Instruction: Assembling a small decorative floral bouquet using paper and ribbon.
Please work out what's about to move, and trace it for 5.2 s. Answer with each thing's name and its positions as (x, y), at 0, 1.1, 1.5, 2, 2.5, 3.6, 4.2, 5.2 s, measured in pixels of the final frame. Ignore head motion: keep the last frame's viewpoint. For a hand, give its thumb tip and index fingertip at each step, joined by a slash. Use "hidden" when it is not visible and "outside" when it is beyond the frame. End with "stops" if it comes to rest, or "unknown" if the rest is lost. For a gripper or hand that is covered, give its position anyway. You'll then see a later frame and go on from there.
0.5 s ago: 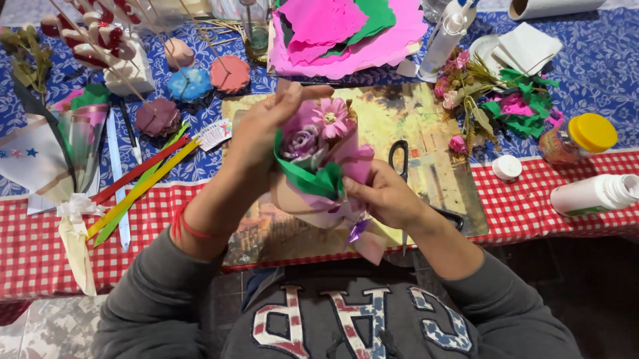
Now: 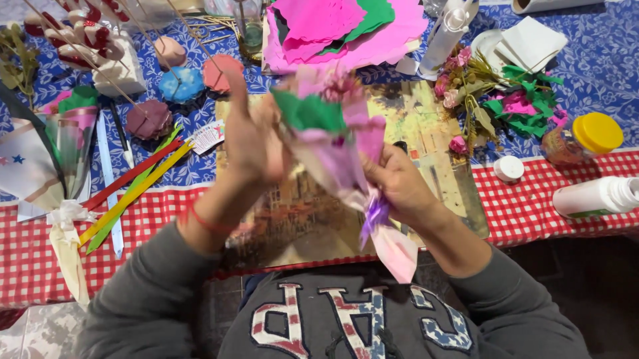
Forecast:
pink-wrapped flower bouquet with purple bow: (339, 160) (322, 133) (340, 162) (338, 164) (336, 164) (336, 166) (348, 181) (283, 204)
left hand: (230, 80)/(305, 83) (335, 200)/(316, 130) (342, 211)/(330, 136) (349, 213)/(335, 134) (347, 214)/(334, 134) (350, 223)/(341, 130) (326, 241)/(332, 149) (249, 256)/(277, 173)
right hand: (358, 161)/(346, 163) (324, 240)/(317, 223) (377, 174)/(391, 154) (348, 188)/(360, 143) (344, 189)/(358, 172) (324, 195)/(336, 182) (525, 141)/(504, 109) (378, 110)/(303, 148)

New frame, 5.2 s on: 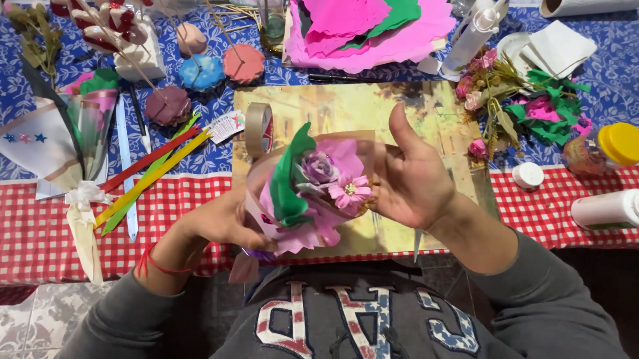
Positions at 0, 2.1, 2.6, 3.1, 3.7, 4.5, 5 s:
pink-wrapped flower bouquet with purple bow: (305, 194) hidden hidden outside stops
black-handled scissors: (418, 237) (418, 237) (418, 237) (425, 206) (475, 174) (489, 192) (489, 192)
stack of pink and green paper sheets: (365, 28) (365, 28) (365, 28) (365, 28) (365, 28) (365, 28) outside
right hand: (400, 106)/(323, 141) (520, 135)/(450, 144) (533, 138)/(461, 148) (436, 223)/(432, 205) (469, 192)/(457, 172) outside (457, 41)/(468, 35)

